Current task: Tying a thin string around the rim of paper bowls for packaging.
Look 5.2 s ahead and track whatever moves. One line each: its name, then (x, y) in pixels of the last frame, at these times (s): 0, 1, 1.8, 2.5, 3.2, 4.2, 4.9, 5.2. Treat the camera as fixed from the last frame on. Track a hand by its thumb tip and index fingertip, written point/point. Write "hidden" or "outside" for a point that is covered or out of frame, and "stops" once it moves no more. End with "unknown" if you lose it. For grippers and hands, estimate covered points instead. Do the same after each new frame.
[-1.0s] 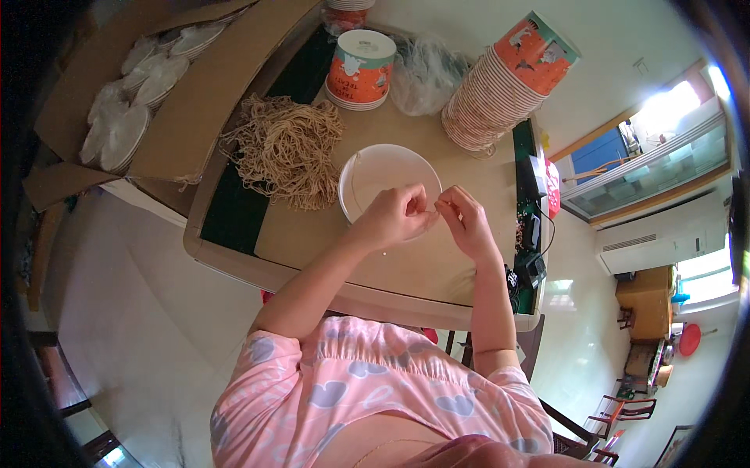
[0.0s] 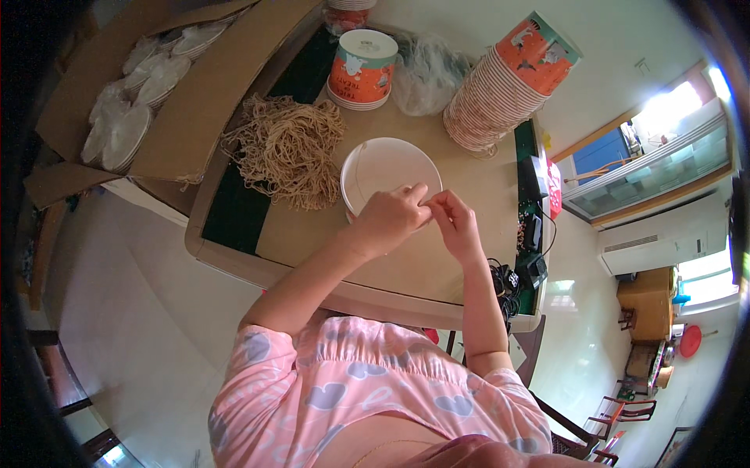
thin beige string: (427, 204) (421, 205) (419, 207) (410, 208) (410, 201) (416, 198) (429, 204) (438, 206)
left hand: (419, 219)/(418, 215) (419, 198)/(418, 206) (414, 207)/(411, 207) (405, 200)/(402, 199) (403, 203)/(402, 198) (411, 192)/(407, 191) (418, 200)/(411, 200) (438, 193)/(434, 199)
right hand: (433, 205)/(432, 206) (425, 215)/(426, 202) (421, 207)/(424, 205) (411, 213)/(421, 206) (415, 208)/(415, 203) (424, 206)/(427, 197) (433, 208)/(437, 207) (435, 216)/(440, 216)

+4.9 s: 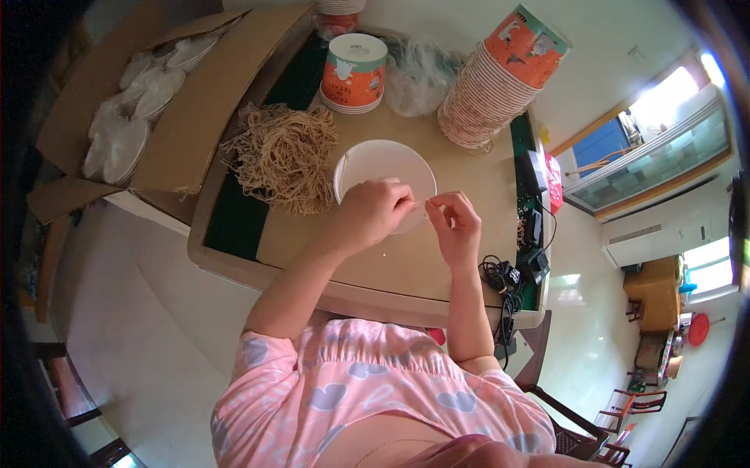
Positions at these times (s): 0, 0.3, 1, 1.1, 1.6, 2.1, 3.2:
orange and white paper bowl: (384, 184) (379, 186) (411, 200) (407, 192) (415, 224) (422, 226) (576, 18)
thin beige string: (422, 204) (432, 205) (412, 164) (407, 160) (408, 167) (409, 174) hidden
left hand: (411, 200)/(404, 200) (429, 192)/(426, 198) (381, 156)/(375, 158) (373, 155)/(368, 160) (373, 205)/(366, 209) (383, 180)/(378, 184) outside
right hand: (427, 207)/(431, 206) (429, 215)/(435, 215) (446, 178)/(447, 172) (451, 170)/(453, 166) (436, 200)/(427, 198) (448, 181)/(435, 170) (587, 14)/outside

